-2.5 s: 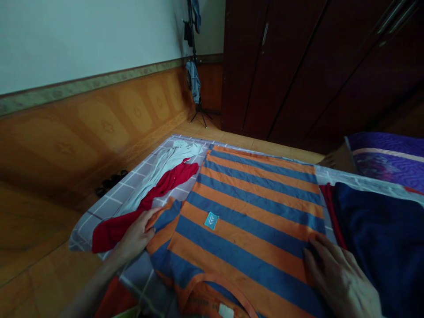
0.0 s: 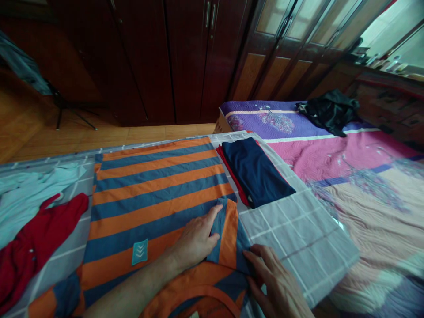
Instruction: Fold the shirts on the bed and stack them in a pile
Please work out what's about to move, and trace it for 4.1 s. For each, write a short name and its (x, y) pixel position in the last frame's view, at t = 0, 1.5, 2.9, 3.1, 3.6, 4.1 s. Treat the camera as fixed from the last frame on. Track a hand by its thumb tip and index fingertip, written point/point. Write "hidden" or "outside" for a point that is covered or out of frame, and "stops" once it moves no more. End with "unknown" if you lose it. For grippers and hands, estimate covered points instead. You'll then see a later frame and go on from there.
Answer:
orange and blue striped T-shirt: (160, 221) (160, 219) (163, 222) (164, 222) (166, 235) (169, 229)
left hand: (215, 234)/(223, 206) (226, 239)/(234, 240) (245, 302)/(260, 291) outside/(223, 291) (50, 293)/(41, 276) outside
right hand: (255, 276)/(242, 254) (245, 232)/(238, 224) (201, 198)/(204, 178) (196, 236)/(189, 211) outside outside

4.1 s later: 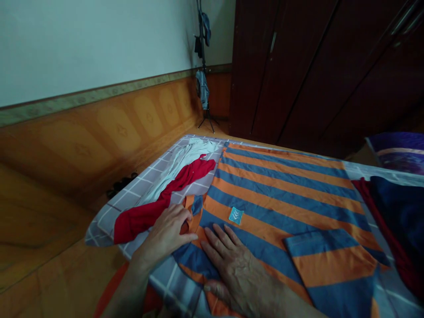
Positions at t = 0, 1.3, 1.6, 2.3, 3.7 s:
orange and blue striped T-shirt: (275, 216) (290, 227) (286, 223) (285, 219) (282, 224)
left hand: (194, 228)/(190, 224) (226, 199)/(230, 189) (223, 200)/(224, 194) (220, 198)/(219, 196) (226, 195)/(229, 182)
right hand: (206, 289)/(200, 243) (243, 213)/(238, 201) (238, 232)/(231, 208) (252, 220)/(247, 202) (229, 248)/(223, 226)

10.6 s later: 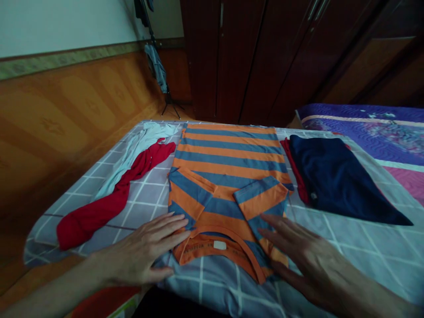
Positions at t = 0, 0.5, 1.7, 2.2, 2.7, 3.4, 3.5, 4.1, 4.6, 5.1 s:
orange and blue striped T-shirt: (227, 185) (227, 186) (227, 202) (231, 191) (230, 164) (229, 164) (229, 164) (228, 165) stops
left hand: (169, 263)/(190, 234) (167, 239)/(184, 238) (149, 264)/(171, 251) (181, 194)/(190, 205) (203, 139)/(201, 144) (202, 140)/(199, 137) (202, 140)/(200, 136) (196, 140)/(199, 132) (208, 152)/(208, 140) (216, 160)/(218, 147)
right hand: (281, 255)/(261, 232) (286, 256)/(268, 247) (319, 306)/(291, 288) (296, 230)/(281, 228) (259, 142)/(266, 150) (265, 140)/(261, 143) (264, 140)/(261, 143) (265, 141)/(264, 143) (250, 150)/(252, 136) (250, 152)/(252, 140)

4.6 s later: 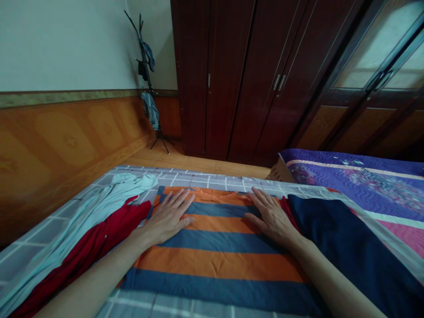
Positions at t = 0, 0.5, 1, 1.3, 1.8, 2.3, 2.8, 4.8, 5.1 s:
left hand: (192, 218)/(193, 197) (202, 235)/(205, 211) (201, 234)/(204, 210) (201, 233)/(202, 208) (201, 232)/(201, 208) (200, 232)/(200, 207) (146, 252)/(152, 233) (113, 265)/(115, 261) (121, 274)/(125, 277)
right hand: (245, 215)/(245, 195) (245, 217)/(246, 198) (204, 216)/(209, 200) (210, 219)/(217, 199) (243, 246)/(248, 218) (245, 283)/(254, 248) (280, 275)/(283, 256) (288, 290)/(279, 273) (293, 294)/(276, 274)

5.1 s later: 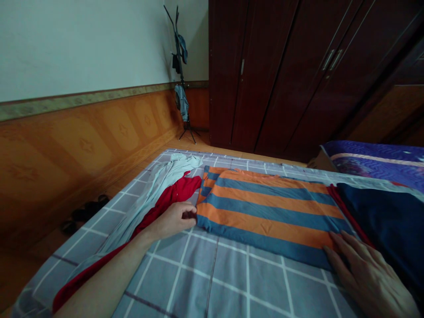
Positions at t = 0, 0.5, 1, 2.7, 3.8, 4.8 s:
orange and blue striped T-shirt: (266, 209) (266, 209) (266, 209) (268, 208) (264, 219) (258, 223)
left hand: (196, 220)/(198, 223) (198, 221)/(202, 219) (188, 216)/(188, 218) (196, 211)/(192, 209) (194, 222)/(190, 219) (246, 220)/(248, 201)
right hand: (343, 266)/(322, 250) (341, 265)/(321, 251) (341, 265)/(322, 249) (332, 258)/(329, 240) (413, 298)/(377, 286) (273, 245)/(275, 216)

